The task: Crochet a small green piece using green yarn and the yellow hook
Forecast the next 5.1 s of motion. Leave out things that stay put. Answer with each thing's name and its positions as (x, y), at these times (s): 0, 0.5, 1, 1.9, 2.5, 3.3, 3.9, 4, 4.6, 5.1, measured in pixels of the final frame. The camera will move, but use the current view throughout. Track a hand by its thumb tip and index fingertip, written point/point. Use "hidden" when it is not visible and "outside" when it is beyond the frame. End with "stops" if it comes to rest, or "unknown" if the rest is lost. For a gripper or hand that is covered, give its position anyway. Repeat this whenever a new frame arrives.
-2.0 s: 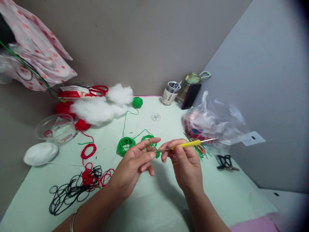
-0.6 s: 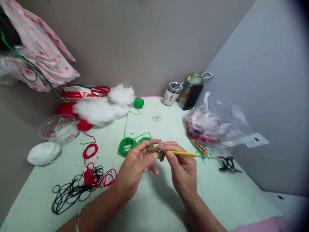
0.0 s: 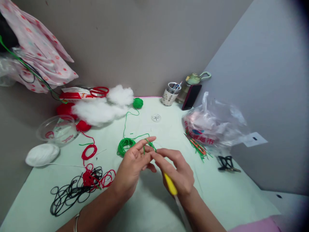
yellow crochet hook: (169, 183) (183, 154) (173, 175) (179, 156) (173, 150) (178, 160) (178, 161) (180, 160) (180, 162) (176, 164)
small green crochet piece: (152, 150) (157, 153) (152, 148) (158, 152) (160, 156) (158, 157) (157, 157) (159, 153) stops
left hand: (159, 149)/(157, 138) (161, 153)/(160, 144) (158, 148)/(157, 142) (161, 150)/(160, 143) (159, 153)/(160, 144) (157, 151)/(155, 142) (153, 149)/(152, 142) (155, 150)/(152, 142) (156, 149)/(156, 140) (159, 149)/(156, 137)
right hand: (159, 162)/(150, 157) (167, 149)/(159, 148) (160, 157)/(152, 152) (158, 153)/(160, 152) (162, 153)/(165, 153) (157, 157)/(161, 158) (157, 156)/(161, 158) (160, 153)/(164, 154) (159, 153)/(163, 153) (161, 154)/(161, 150)

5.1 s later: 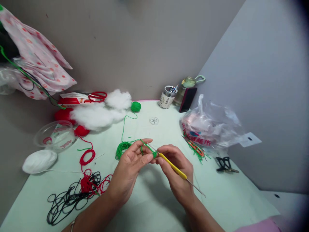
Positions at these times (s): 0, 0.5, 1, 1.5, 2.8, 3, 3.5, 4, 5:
yellow crochet hook: (172, 166) (178, 159) (180, 157) (185, 156) (184, 156) (181, 160) (185, 154) (186, 149) (181, 151)
right hand: (158, 157)/(157, 153) (161, 155)/(160, 155) (164, 154)/(160, 154) (172, 154)/(163, 155) (170, 154)/(161, 154) (164, 157)/(156, 155) (172, 151)/(164, 153) (174, 149)/(165, 152) (169, 150)/(162, 148)

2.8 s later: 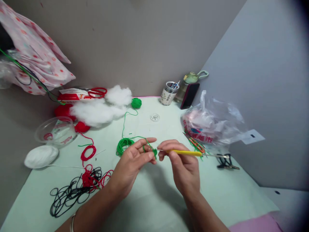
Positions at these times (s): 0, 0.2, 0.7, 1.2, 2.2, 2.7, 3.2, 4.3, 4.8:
yellow crochet hook: (185, 153) (182, 156) (187, 150) (188, 145) (182, 148) (180, 147) (174, 146) (181, 154) (182, 152)
left hand: (157, 151)/(156, 141) (158, 151)/(157, 141) (157, 149)/(156, 141) (157, 150)/(157, 140) (157, 151)/(157, 139) (162, 157)/(158, 139) (158, 153)/(156, 138) (154, 151)/(153, 137) (158, 153)/(156, 140)
right hand: (171, 150)/(162, 150) (165, 153)/(157, 151) (174, 148)/(165, 149) (176, 145)/(166, 148) (170, 146)/(162, 145) (161, 151)/(164, 149) (161, 150)/(164, 148) (158, 154)/(163, 154) (161, 151)/(162, 152)

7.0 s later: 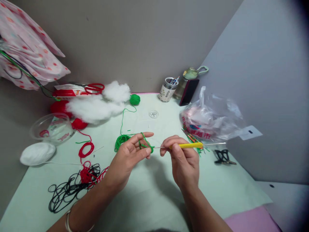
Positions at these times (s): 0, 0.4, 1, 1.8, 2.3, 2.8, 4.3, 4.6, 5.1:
yellow crochet hook: (188, 146) (186, 143) (178, 139) (175, 150) (173, 148) (175, 147) outside hidden outside
small green crochet piece: (151, 150) (152, 151) (153, 151) (154, 149) (154, 151) (157, 151) outside hidden outside
left hand: (154, 146)/(154, 134) (155, 148)/(155, 137) (156, 148)/(156, 138) (153, 144)/(153, 136) (148, 143)/(150, 137) (133, 129)/(135, 122) unknown
right hand: (174, 143)/(165, 148) (174, 141)/(166, 147) (171, 138)/(165, 145) (155, 148)/(159, 148) (155, 150)/(160, 150) (159, 149)/(163, 149) outside unknown

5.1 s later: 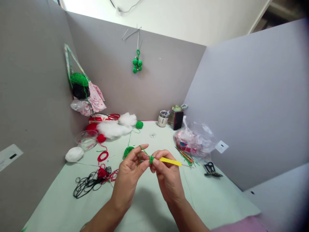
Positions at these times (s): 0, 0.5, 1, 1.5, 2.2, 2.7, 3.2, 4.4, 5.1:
yellow crochet hook: (170, 162) (161, 152) (156, 144) (158, 148) (157, 159) (161, 145) (163, 141) (162, 145) (159, 147)
small green crochet piece: (151, 160) (147, 145) (143, 142) (143, 143) (146, 145) (146, 145) (144, 144) (145, 146) (147, 147)
left hand: (151, 157)/(147, 146) (147, 142)/(146, 137) (143, 138)/(142, 133) (143, 139)/(145, 135) (147, 142)/(146, 137) (147, 142)/(147, 138) (145, 141)/(146, 138) (146, 143)/(145, 138) (148, 145)/(147, 141)
right hand: (153, 159)/(157, 161) (149, 147)/(149, 147) (148, 141)/(143, 139) (148, 145)/(143, 141) (150, 149)/(143, 144) (151, 143)/(146, 142) (154, 141)/(150, 141) (154, 145)/(148, 143) (149, 147)/(144, 142)

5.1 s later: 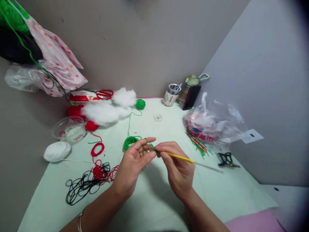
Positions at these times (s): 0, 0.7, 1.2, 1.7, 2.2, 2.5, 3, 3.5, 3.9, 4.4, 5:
yellow crochet hook: (179, 157) (184, 147) (189, 156) (183, 170) (181, 162) (184, 158) (180, 172) (183, 154) (185, 144) (172, 175) (190, 149)
small green crochet piece: (155, 151) (156, 151) (154, 150) (153, 151) (152, 151) (152, 149) (154, 152) (154, 151) (155, 155) (152, 150) (151, 146)
left hand: (158, 150)/(155, 139) (159, 151)/(157, 139) (154, 149)/(153, 140) (154, 152)/(154, 142) (153, 152)/(153, 141) (153, 149)/(152, 139) (156, 149)/(156, 138) (157, 151)/(158, 142) (156, 154)/(160, 146) (158, 149)/(156, 139) (155, 146)/(156, 138)
right hand: (160, 152)/(153, 149) (171, 145)/(165, 145) (171, 152)/(163, 153) (164, 158)/(156, 159) (161, 156)/(154, 159) (165, 152)/(159, 155) (161, 157)/(155, 154) (167, 151)/(160, 152) (176, 143)/(170, 148) (159, 156)/(151, 152) (172, 147)/(166, 146)

